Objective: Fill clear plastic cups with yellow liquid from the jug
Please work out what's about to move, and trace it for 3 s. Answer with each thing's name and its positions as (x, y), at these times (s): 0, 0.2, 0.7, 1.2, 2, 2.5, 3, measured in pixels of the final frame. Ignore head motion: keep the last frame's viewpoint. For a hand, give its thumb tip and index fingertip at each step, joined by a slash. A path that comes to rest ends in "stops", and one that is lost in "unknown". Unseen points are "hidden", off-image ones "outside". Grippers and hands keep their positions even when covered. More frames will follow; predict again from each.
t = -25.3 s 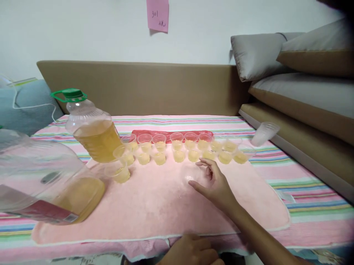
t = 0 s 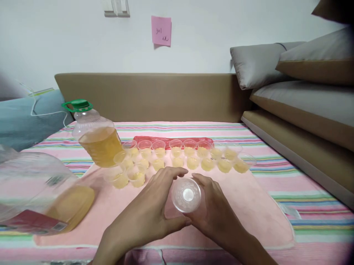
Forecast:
stack of clear plastic cups: (186, 195) (186, 196) (187, 196) (195, 192) (288, 170) stops
clear plastic cup: hidden hidden (180, 191) (162, 180) (182, 187) (183, 188) (186, 189)
left hand: (186, 216)/(186, 176) (183, 209)/(183, 172) (179, 207)/(179, 167) (151, 194)/(140, 154) (184, 193)/(182, 165) (187, 195)/(185, 168) (189, 195)/(188, 168)
right hand: (188, 208)/(193, 177) (189, 208)/(192, 181) (188, 207)/(192, 182) (196, 202)/(203, 178) (268, 169)/(314, 164) (267, 170)/(307, 165) unknown

